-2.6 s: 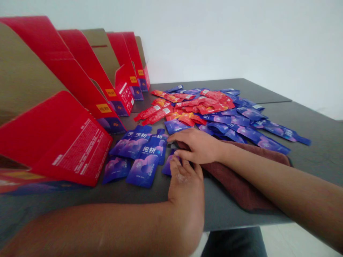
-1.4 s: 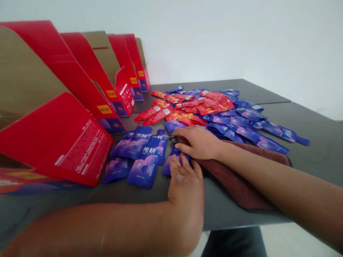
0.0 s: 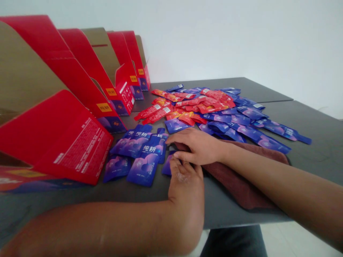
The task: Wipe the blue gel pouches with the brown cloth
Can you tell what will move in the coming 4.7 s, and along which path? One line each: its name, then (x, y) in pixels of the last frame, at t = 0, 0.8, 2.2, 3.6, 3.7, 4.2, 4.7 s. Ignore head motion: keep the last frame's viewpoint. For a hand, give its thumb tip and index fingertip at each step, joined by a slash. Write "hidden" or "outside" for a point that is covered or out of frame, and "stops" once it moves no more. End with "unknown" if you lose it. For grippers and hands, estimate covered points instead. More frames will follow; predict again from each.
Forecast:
right hand: (175, 156)/(166, 144) (177, 147)/(171, 136) (174, 151)/(169, 142) (175, 151)/(169, 143) (175, 151)/(169, 143) (175, 151)/(169, 143) (177, 146)/(171, 139)

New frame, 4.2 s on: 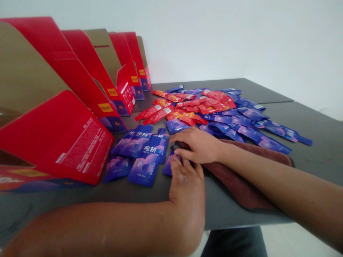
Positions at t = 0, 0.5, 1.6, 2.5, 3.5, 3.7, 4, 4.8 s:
right hand: (176, 151)/(169, 143) (178, 147)/(172, 139) (177, 148)/(171, 141) (179, 141)/(175, 133) (176, 147)/(171, 139) (176, 147)/(171, 140) (177, 148)/(171, 139) (177, 144)/(173, 136)

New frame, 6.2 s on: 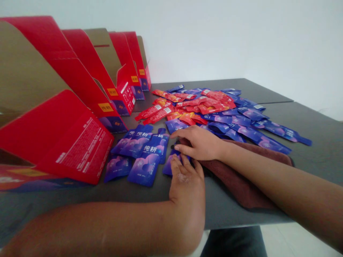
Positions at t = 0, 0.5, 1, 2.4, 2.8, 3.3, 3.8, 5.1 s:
right hand: (176, 147)/(170, 139) (177, 145)/(172, 137) (178, 145)/(172, 136) (176, 150)/(170, 142) (176, 153)/(169, 145) (176, 155)/(169, 146) (176, 155)/(169, 147) (178, 143)/(174, 135)

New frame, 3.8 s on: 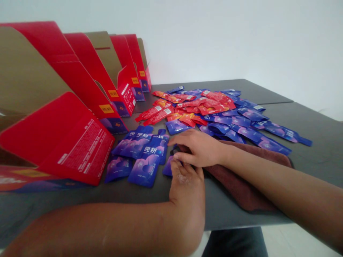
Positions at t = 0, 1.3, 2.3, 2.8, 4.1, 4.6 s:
right hand: (176, 156)/(169, 147) (178, 144)/(174, 136) (179, 143)/(174, 136) (178, 144)/(174, 137) (176, 155)/(169, 147) (177, 152)/(170, 143)

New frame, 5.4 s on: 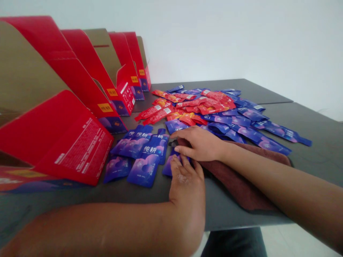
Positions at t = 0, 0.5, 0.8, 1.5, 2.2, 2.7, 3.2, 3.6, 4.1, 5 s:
right hand: (177, 149)/(171, 139) (176, 150)/(169, 141) (177, 153)/(169, 143) (176, 157)/(168, 147) (178, 145)/(173, 136) (177, 149)/(171, 139) (176, 152)/(170, 143) (175, 158)/(167, 148) (175, 155)/(168, 146) (178, 144)/(175, 135)

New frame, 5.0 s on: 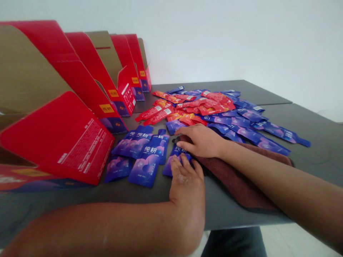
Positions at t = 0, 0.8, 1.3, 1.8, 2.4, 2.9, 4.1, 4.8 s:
right hand: (178, 144)/(175, 135) (175, 155)/(168, 146) (175, 156)/(168, 147) (175, 155)/(168, 146) (175, 156)/(168, 147) (176, 156)/(169, 148) (176, 155)/(169, 146) (178, 145)/(174, 138)

